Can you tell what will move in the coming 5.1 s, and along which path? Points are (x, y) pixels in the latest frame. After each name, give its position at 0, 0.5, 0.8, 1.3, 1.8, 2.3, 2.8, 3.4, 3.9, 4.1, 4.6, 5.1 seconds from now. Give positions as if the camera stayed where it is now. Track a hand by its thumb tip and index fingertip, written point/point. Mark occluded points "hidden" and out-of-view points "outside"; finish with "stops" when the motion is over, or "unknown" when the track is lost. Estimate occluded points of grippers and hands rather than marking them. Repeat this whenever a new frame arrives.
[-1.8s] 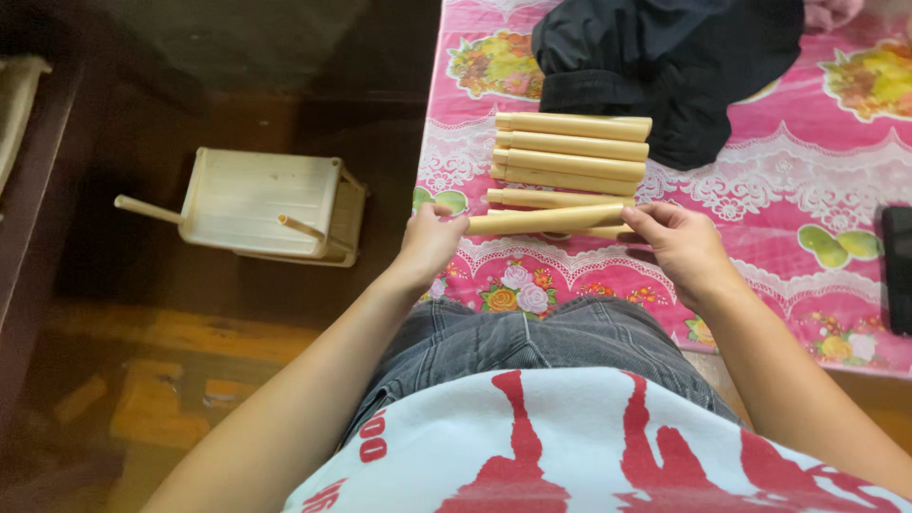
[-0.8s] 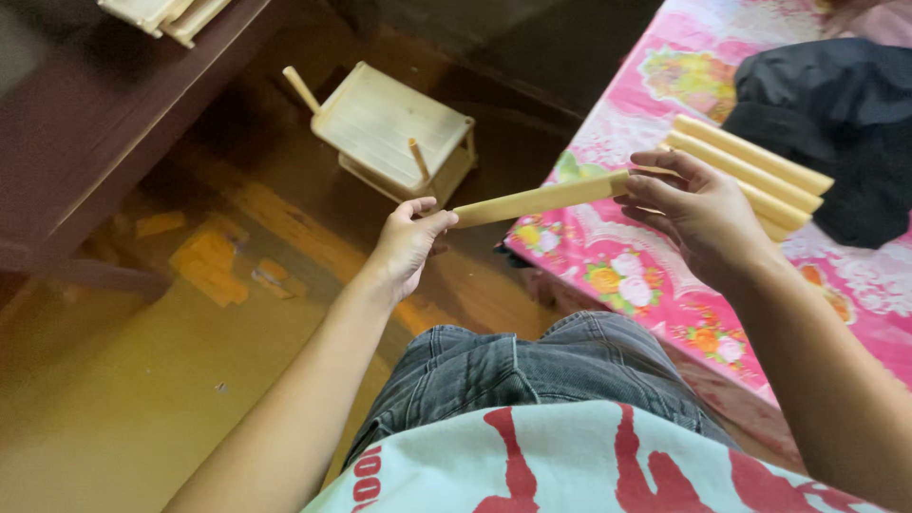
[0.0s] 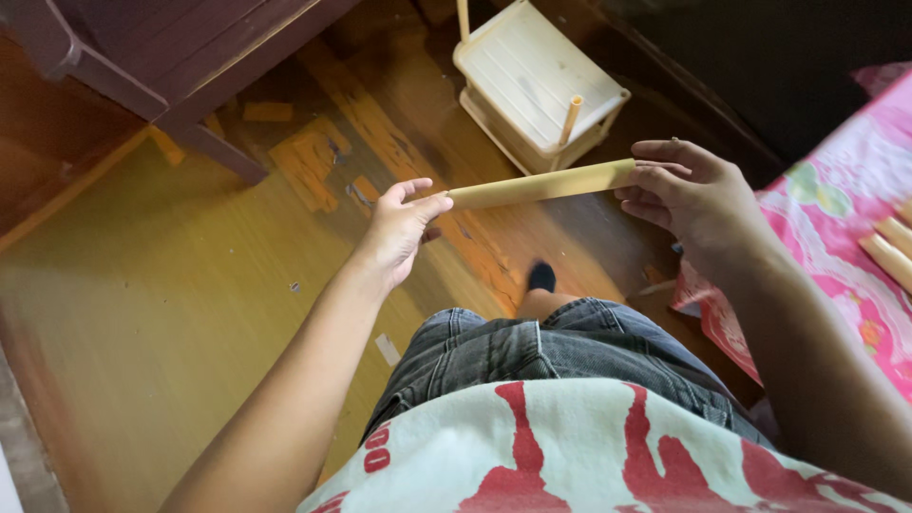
cream plastic tube: (539, 187) (545, 117) (538, 64) outside outside outside (576, 19) (586, 28) (593, 34) (590, 30) (603, 33) (593, 16)
cream plastic tiered rack: (539, 83) (539, 83) (539, 83) (539, 83) (539, 83) (539, 83) (539, 83) (517, 37) (519, 43) (511, 45) (503, 42) (503, 55)
left hand: (447, 201)/(432, 183) (444, 147)/(444, 141) (453, 108)/(455, 103) outside/(422, 5) outside/(443, 19) (479, 73)/(481, 81) (514, 87)/(517, 94) (559, 101)/(574, 102) (573, 117)/(594, 101) (549, 126)/(566, 113) (522, 124)/(538, 116) (590, 83)/(598, 77)
right hand: (643, 164)/(632, 152) (642, 92)/(630, 86) (626, 53)/(621, 39) outside outside/(532, 6) outside/(542, 4) (609, 41)/(614, 56) (618, 31)/(631, 47) (620, 38)/(631, 54) (623, 32)/(638, 44) (647, 34)/(656, 47) (608, 30)/(620, 34)

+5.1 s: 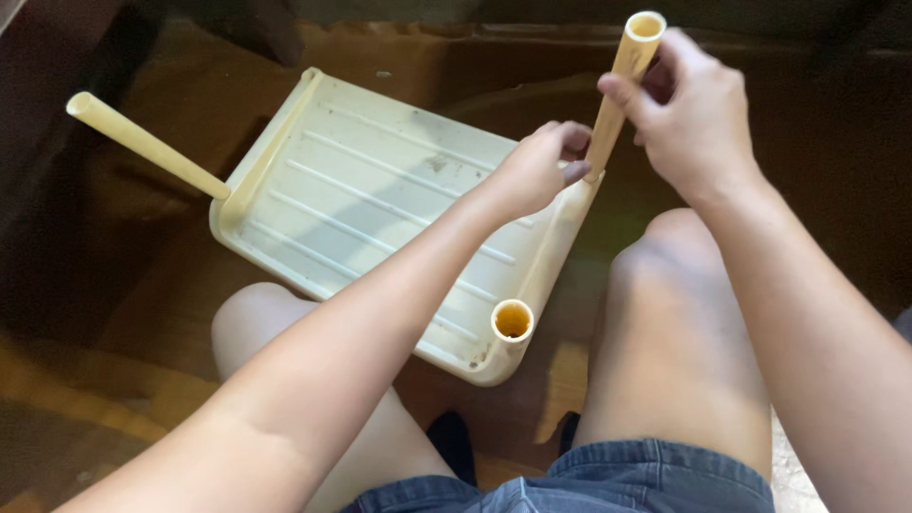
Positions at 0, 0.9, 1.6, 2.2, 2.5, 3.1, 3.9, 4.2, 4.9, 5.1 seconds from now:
cream plastic tiered rack: (406, 217) (408, 214) (405, 209) (410, 207) (406, 208) (411, 191) (422, 173) (424, 160) (430, 159) (434, 162)
left hand: (589, 166)/(590, 143) (597, 162)/(596, 138) (579, 164)/(590, 142) (582, 166)/(589, 138) (572, 176)/(585, 146) (550, 222)/(546, 233) (522, 294)/(528, 278) (531, 276)/(540, 262) (574, 248)/(563, 238) (598, 218)/(593, 196)
right hand: (605, 80)/(632, 71) (583, 125)/(613, 107) (590, 133)/(599, 110) (586, 146)/(591, 122) (588, 144)/(595, 121) (559, 219)/(591, 188) (566, 257)/(566, 219) (580, 210)/(586, 184) (585, 217)/(588, 177) (589, 209)/(593, 185)

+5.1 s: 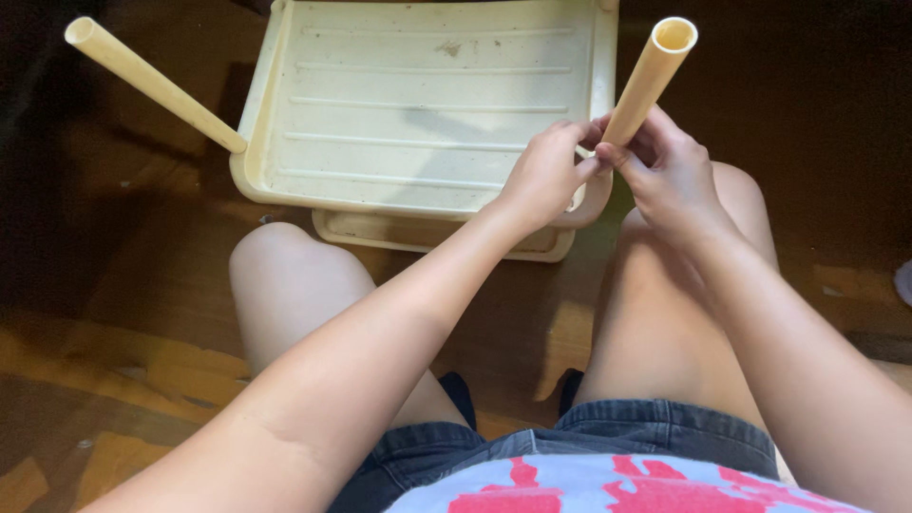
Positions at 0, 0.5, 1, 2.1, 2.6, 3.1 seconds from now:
cream plastic tiered rack: (428, 107) (435, 97) (430, 98) (503, 203) stops
left hand: (606, 159)/(600, 137) (606, 155)/(606, 140) (588, 153)/(605, 138) unknown
right hand: (598, 149)/(601, 123) (601, 143)/(614, 121) (610, 132)/(621, 111) unknown

